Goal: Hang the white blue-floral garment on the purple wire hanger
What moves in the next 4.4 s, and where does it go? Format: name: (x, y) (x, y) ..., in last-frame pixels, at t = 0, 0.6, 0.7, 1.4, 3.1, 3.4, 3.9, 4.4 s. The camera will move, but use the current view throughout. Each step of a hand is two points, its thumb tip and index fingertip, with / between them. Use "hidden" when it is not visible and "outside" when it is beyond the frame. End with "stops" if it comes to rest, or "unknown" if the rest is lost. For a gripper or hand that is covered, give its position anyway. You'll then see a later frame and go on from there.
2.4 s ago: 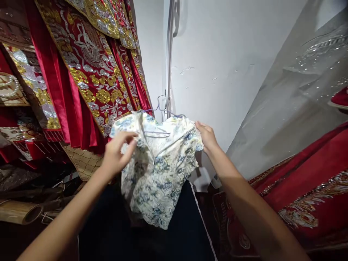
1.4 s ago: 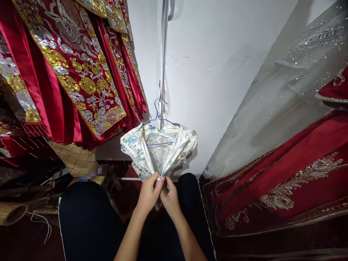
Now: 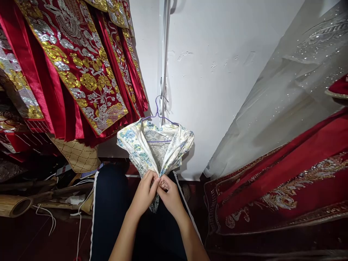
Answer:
white blue-floral garment: (155, 151) (162, 156) (159, 155) (153, 158) hidden (143, 181) (153, 190) (154, 168)
left hand: (160, 179)/(160, 185) (152, 125)/(152, 126) (150, 123)/(150, 124) (153, 132)/(152, 136) unknown
right hand: (156, 183)/(161, 189) (155, 195)/(161, 198) (153, 199)/(159, 202) (157, 131)/(156, 136) unknown

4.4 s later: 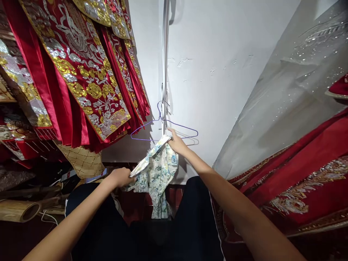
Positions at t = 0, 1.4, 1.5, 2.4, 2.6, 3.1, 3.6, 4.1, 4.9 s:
white blue-floral garment: (158, 173) (159, 172) (165, 168) (161, 165) (168, 155) (130, 205) (164, 156) (157, 161) (159, 165)
purple wire hanger: (163, 128) (167, 129) (166, 127) (159, 123) (154, 117) (143, 144) (178, 115) (168, 129) (168, 129)
left hand: (138, 180)/(129, 180) (137, 134)/(140, 136) (138, 134)/(141, 137) (133, 130)/(131, 132) (137, 125)/(134, 123) (159, 129)/(165, 133) unknown
right hand: (169, 141)/(166, 135) (187, 150)/(184, 136) (199, 140)/(200, 124) (216, 127)/(196, 136) (220, 114)/(192, 119) (164, 167)/(165, 143) (193, 136)/(195, 117) (173, 170)/(171, 173) (166, 189)/(167, 195)

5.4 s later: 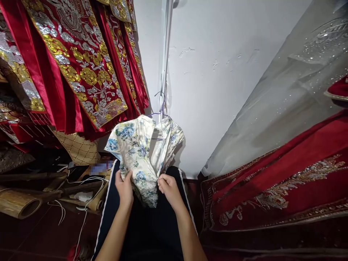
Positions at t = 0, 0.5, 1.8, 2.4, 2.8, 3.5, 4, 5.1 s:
white blue-floral garment: (144, 156) (157, 154) (155, 153) (149, 149) (161, 162) (161, 181) (159, 201) (150, 164)
left hand: (134, 171)/(129, 167) (157, 187)/(152, 176) (152, 141)/(154, 134) (113, 136)/(114, 135) (137, 162)/(137, 163) (165, 185)/(172, 190) (147, 195)/(140, 201) (127, 133)/(132, 128)
right hand: (158, 181)/(159, 186) (157, 185)/(156, 192) (161, 133)/(158, 138) (156, 159)/(155, 163) (165, 173)/(163, 180) (177, 159)/(161, 167) (161, 199)/(158, 197) (177, 145)/(177, 145)

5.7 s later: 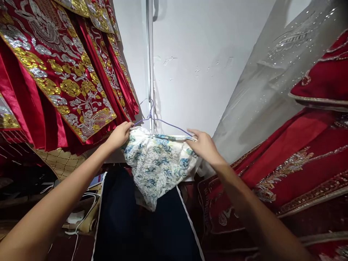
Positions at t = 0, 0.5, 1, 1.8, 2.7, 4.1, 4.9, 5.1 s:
white blue-floral garment: (158, 163) (158, 161) (154, 154) (130, 195) (154, 163) (152, 158) (146, 165) (145, 165)
purple wire hanger: (155, 127) (150, 122) (162, 112) (127, 165) (148, 131) (145, 122) stops
left hand: (129, 131)/(135, 128) (121, 129)/(117, 132) (127, 121)/(129, 112) (119, 163)/(121, 171) (152, 172)/(150, 176) (154, 179)/(154, 187) (150, 137)/(150, 144) (148, 146)/(148, 152)
right hand: (185, 143)/(184, 134) (189, 129)/(179, 134) (191, 124)/(189, 126) (167, 156)/(166, 154) (189, 132)/(187, 134) (154, 183)/(156, 187) (152, 137)/(149, 137) (151, 130)/(149, 133)

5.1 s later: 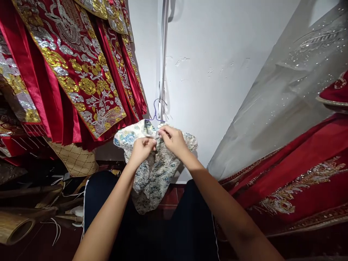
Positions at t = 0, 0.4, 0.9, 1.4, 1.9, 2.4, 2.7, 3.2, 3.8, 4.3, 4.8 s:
white blue-floral garment: (154, 163) (172, 163) (153, 172) (163, 195) (165, 186) (150, 176) (155, 174) (165, 164) (161, 162) (151, 182) (149, 164)
purple wire hanger: (156, 120) (163, 133) (162, 130) (162, 130) (162, 130) (162, 130) (166, 131) (161, 126) (158, 123) (135, 138) (168, 129)
left hand: (158, 145)/(157, 151) (148, 134)/(136, 125) (130, 145)/(133, 146) (173, 193)/(175, 190) (152, 179)/(144, 184) (129, 165)/(126, 169) (129, 142)/(133, 139) (130, 130)/(133, 129) (127, 127)/(128, 126) (144, 132)/(144, 135) unknown
right hand: (162, 129)/(160, 132) (219, 146)/(214, 146) (183, 167)/(183, 160) (165, 173)/(159, 173) (172, 165)/(168, 161) (173, 145)/(172, 148) (180, 150)/(178, 153) (195, 138)/(194, 137) (200, 133)/(189, 132) (163, 165)/(160, 145) (181, 150)/(187, 130)

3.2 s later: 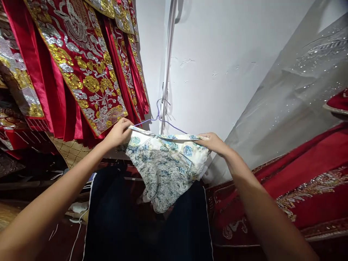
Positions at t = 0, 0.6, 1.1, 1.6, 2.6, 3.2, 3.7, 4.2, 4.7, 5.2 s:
white blue-floral garment: (165, 165) (161, 163) (150, 183) (148, 165) (151, 163) (155, 158) (157, 163) (157, 163) (155, 159) (157, 158)
purple wire hanger: (162, 127) (159, 124) (136, 137) (169, 131) (158, 128) stops
left hand: (132, 129)/(134, 128) (128, 126)/(129, 125) (145, 133)/(145, 136) unknown
right hand: (196, 141)/(195, 139) (201, 136)/(190, 135) (163, 166)/(160, 146) (181, 152)/(189, 132) (160, 182)/(161, 191) (158, 190)/(160, 199) (170, 149)/(168, 154) (165, 144)/(162, 150) (161, 142)/(159, 148) (156, 178)/(154, 184)

